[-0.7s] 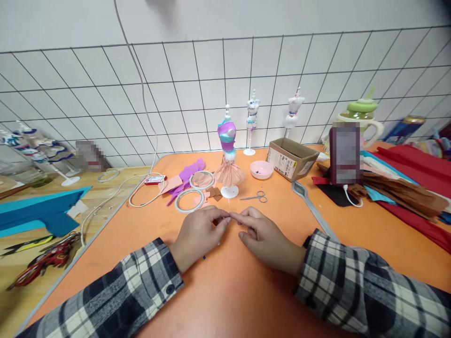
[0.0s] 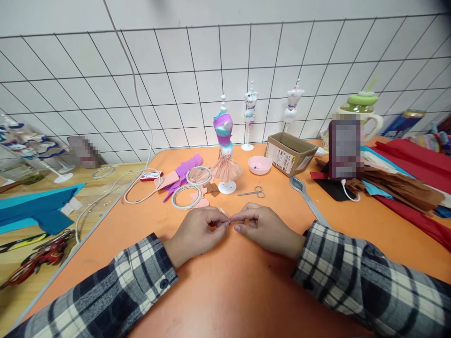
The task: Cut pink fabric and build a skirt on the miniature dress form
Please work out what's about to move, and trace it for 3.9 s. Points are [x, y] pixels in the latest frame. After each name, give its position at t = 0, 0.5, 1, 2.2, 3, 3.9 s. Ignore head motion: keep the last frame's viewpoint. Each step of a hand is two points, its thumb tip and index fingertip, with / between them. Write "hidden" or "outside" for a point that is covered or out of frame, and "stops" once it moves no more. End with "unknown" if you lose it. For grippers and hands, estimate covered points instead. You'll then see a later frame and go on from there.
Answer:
small strip of white double-sided tape: [226, 216] [227, 214] [228, 213] [230, 216] [229, 217] [232, 226]
right hand: [236, 227]/[227, 223] [238, 223]/[231, 222] [237, 224]/[229, 222] [238, 219]/[234, 223] stops

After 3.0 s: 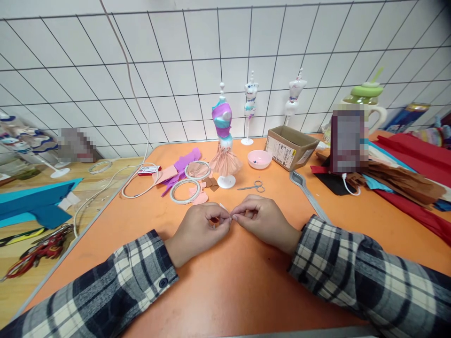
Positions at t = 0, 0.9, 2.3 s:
small strip of white double-sided tape: [227, 211] [231, 220] [226, 202]
left hand: [227, 221]/[229, 227] [228, 222]/[231, 228] [223, 211]/[227, 212]

